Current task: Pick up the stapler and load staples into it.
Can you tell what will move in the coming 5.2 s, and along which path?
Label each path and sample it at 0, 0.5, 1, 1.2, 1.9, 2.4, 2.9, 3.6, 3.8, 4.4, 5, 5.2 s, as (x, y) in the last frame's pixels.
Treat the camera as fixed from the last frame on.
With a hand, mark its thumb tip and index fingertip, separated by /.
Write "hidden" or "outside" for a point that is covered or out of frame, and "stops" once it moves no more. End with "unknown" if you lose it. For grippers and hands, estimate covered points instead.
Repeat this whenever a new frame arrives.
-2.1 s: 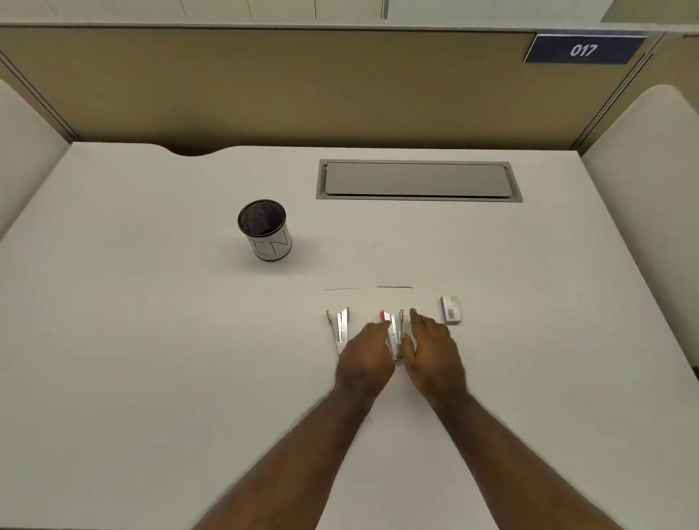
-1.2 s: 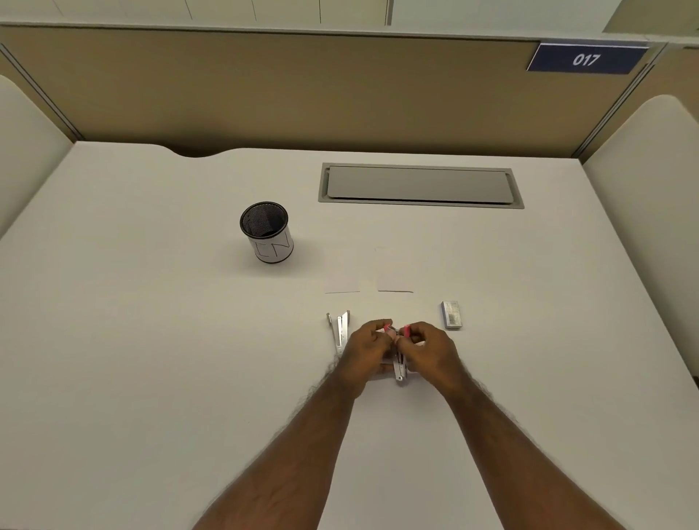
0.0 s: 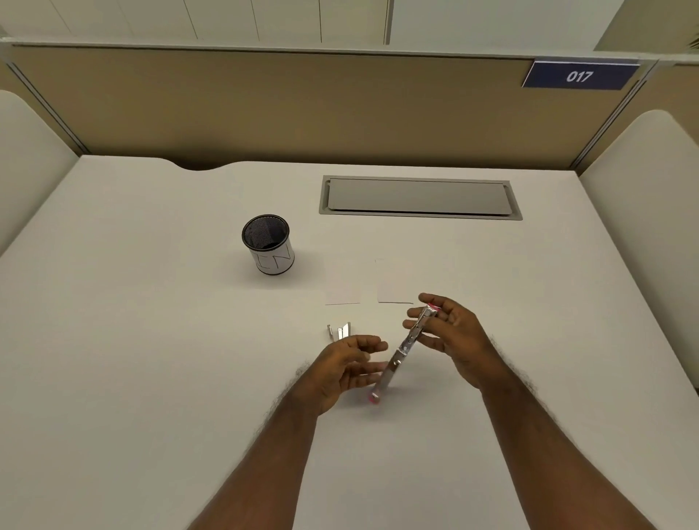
silver stapler with pink tips: (402, 353) (395, 368) (399, 367) (396, 367) (389, 365) (386, 360) (395, 362) (391, 363) (391, 364) (396, 368) (397, 374) (397, 374)
left hand: (367, 359)/(383, 345) (392, 342)/(407, 338) (392, 341)/(405, 329) (392, 340)/(404, 331) (385, 335)/(395, 328) (381, 331)/(390, 321) (394, 333)/(407, 325) (388, 333)/(401, 326) (389, 333)/(402, 327) (395, 339)/(408, 332) (398, 345)/(409, 338) (399, 344)/(411, 340)
right hand: (418, 319)/(417, 299) (396, 326)/(390, 304) (400, 325)/(390, 309) (397, 328)/(389, 314) (396, 340)/(395, 340) (389, 353)/(392, 348) (407, 319)/(393, 306) (404, 334)/(395, 345) (405, 321)/(401, 323) (402, 335)/(401, 336) (405, 349)/(408, 352) (401, 346)/(407, 349)

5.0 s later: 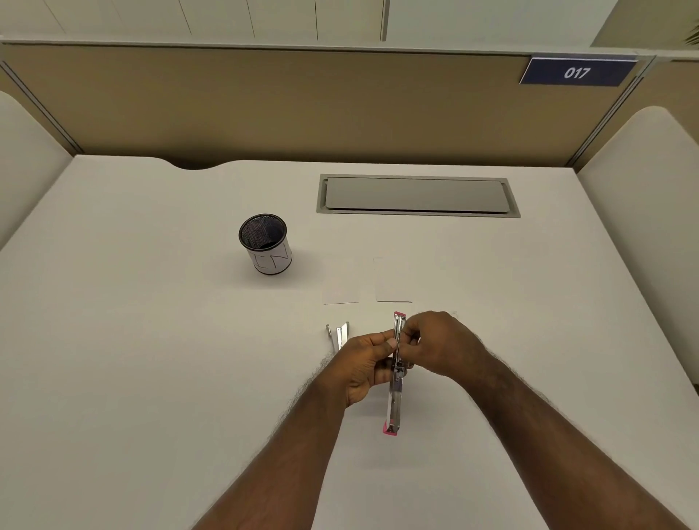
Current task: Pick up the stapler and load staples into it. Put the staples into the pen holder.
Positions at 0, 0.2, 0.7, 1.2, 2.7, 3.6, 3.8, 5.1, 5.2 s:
silver stapler with pink tips: (396, 374) (396, 374) (400, 367) (393, 368) (380, 367) stops
left hand: (397, 344)/(408, 337) (398, 343)/(410, 339) (399, 338)/(408, 336) (399, 339)/(405, 341) (342, 320)/(338, 299) (290, 316)/(280, 294) (291, 317)/(280, 292) (289, 316)/(279, 297) (289, 318)/(279, 300)
right hand: (404, 349)/(407, 352) (400, 346)/(406, 349) (404, 343)/(409, 345) (413, 341)/(412, 339) (381, 327)/(377, 320) (271, 240)/(268, 235) (263, 237)/(263, 235) (269, 237)/(268, 234) (277, 248)/(277, 237)

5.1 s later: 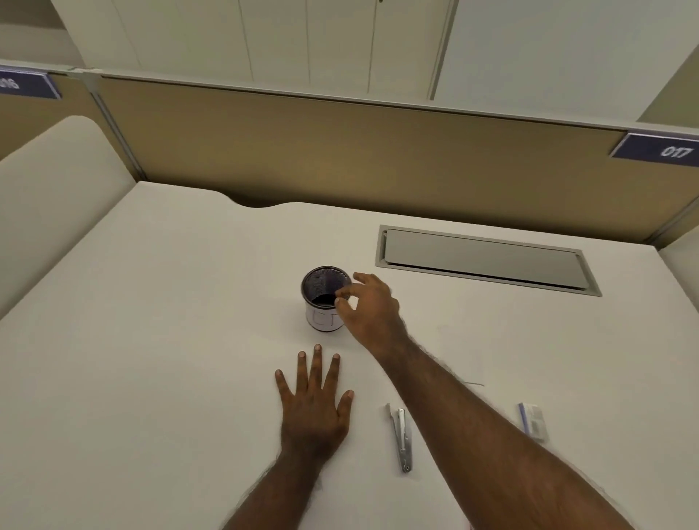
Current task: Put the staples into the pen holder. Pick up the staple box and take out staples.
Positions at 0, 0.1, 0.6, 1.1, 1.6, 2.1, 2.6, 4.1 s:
small white and blue staple box: (533, 422) (533, 422) (533, 422) (533, 422) (542, 428) (567, 426) (581, 426) (602, 440)
left hand: (347, 387)/(333, 360) (347, 389)/(333, 363) (397, 432)/(382, 389) (538, 509)/(523, 447) (536, 447)/(528, 399) (574, 430)/(562, 405) (571, 410)/(578, 404) (586, 427)/(588, 416)
right hand: (340, 297)/(336, 291) (349, 311)/(348, 297) (508, 457)/(510, 402) (530, 470)/(537, 446) (546, 446)/(548, 429) (576, 457)/(577, 435) (624, 474)/(605, 446) (627, 474)/(610, 465)

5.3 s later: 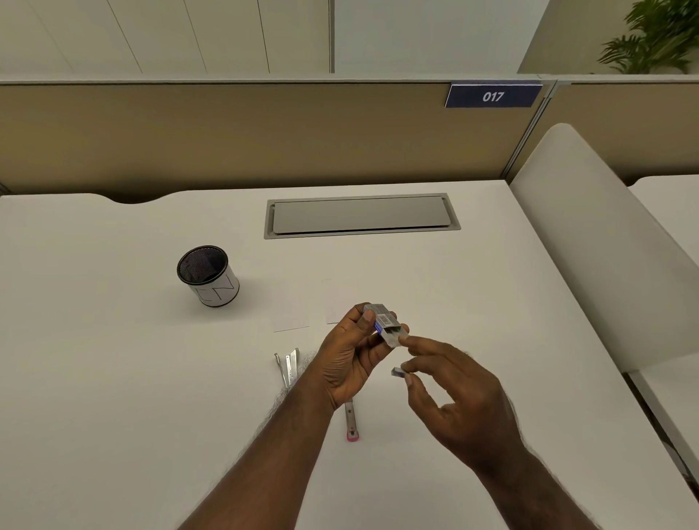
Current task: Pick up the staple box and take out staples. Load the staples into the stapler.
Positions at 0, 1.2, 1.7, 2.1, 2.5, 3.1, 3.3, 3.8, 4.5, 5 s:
silver stapler with pink tips: (351, 414) (351, 414) (351, 414) (351, 414) (351, 414) (347, 386) (344, 388) (343, 386) (358, 388) (369, 386)
small white and blue staple box: (384, 323) (394, 328) (396, 344) (409, 350) stops
short strip of metal staples: (399, 373) (392, 386) (425, 377) (437, 381) (429, 371) (355, 377) (351, 379) (351, 373) (370, 370) (370, 357)
left hand: (372, 314)/(388, 306) (387, 321)/(398, 309) (396, 341)/(390, 333) (407, 350)/(404, 343) (400, 333)/(393, 313) (342, 361)/(338, 359) (335, 367)/(345, 384) (343, 377)/(343, 365) (357, 368)/(368, 359) (370, 364)/(384, 362)
right hand: (408, 375)/(405, 367) (400, 389)/(396, 387) (429, 380)/(428, 379) (439, 385)/(440, 380) (430, 378)/(432, 366) (360, 368)/(357, 365) (355, 369)/(351, 368) (353, 371)/(349, 366) (376, 364)/(375, 354) (372, 356)/(369, 340)

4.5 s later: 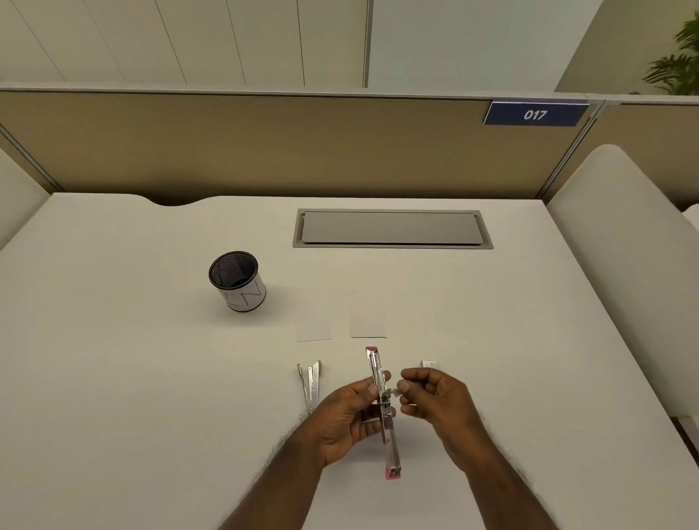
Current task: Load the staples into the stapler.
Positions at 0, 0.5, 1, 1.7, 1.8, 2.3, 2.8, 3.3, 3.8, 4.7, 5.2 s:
silver stapler with pink tips: (387, 412) (400, 412) (402, 421) (407, 435) (408, 436) (412, 439) (405, 427) (407, 429) (413, 437) (396, 400) (406, 408)
left hand: (382, 388)/(394, 379) (396, 386)/(411, 384) (401, 390)/(416, 387) (406, 402)/(422, 401) (407, 403)/(424, 402) (411, 405)/(426, 406) (400, 396)/(412, 388) (403, 397)/(416, 391) (409, 403)/(422, 400) (387, 377)/(395, 372) (410, 409)/(415, 380)
right hand: (402, 385)/(401, 375) (400, 377)/(397, 361) (399, 384)/(391, 372) (406, 389)/(404, 364) (407, 381)/(408, 361) (411, 378)/(410, 364) (410, 416)/(416, 403) (416, 405)/(413, 397) (409, 386)/(400, 373) (432, 400)/(434, 382) (414, 390)/(399, 385)

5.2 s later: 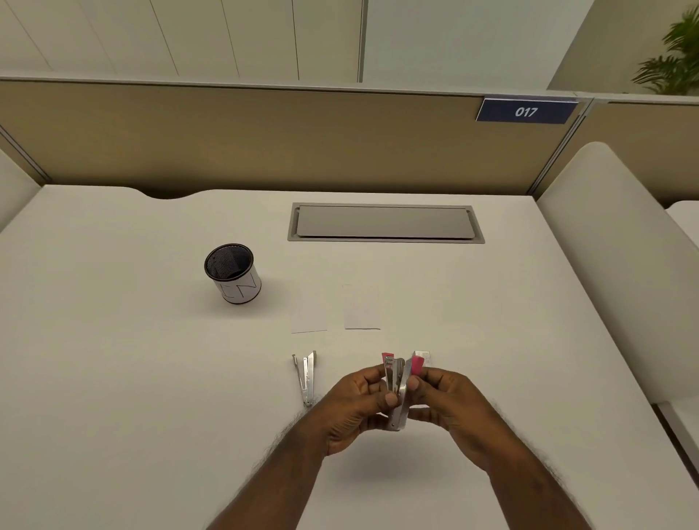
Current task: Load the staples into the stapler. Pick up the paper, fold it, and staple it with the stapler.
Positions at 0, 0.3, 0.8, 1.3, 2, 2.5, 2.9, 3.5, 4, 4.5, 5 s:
silver stapler with pink tips: (399, 391) (400, 395) (385, 397) (362, 386) (364, 395) (366, 401) stops
small white paper slip: (363, 310) (363, 310) (363, 310) (364, 308) (363, 302) (356, 303) (345, 309) (340, 314) (333, 318) (343, 327) (342, 338)
left hand: (403, 394)/(408, 367) (401, 403)/(405, 376) (355, 342)/(361, 331) (360, 354)/(352, 328) (360, 325)/(358, 325) (338, 312)/(344, 316) (321, 317)/(325, 318) (336, 322)/(349, 314) (331, 320)/(342, 321) (338, 324)/(348, 327) (344, 321)/(346, 315)
right hand: (406, 376)/(392, 372) (398, 384)/(389, 379) (374, 389)/(384, 390) (355, 385)/(365, 376) (349, 369)/(366, 356) (383, 308)/(397, 298) (378, 317)/(376, 312) (343, 347)/(346, 316) (352, 335)/(347, 315) (365, 330)/(361, 329) (361, 337)/(358, 338)

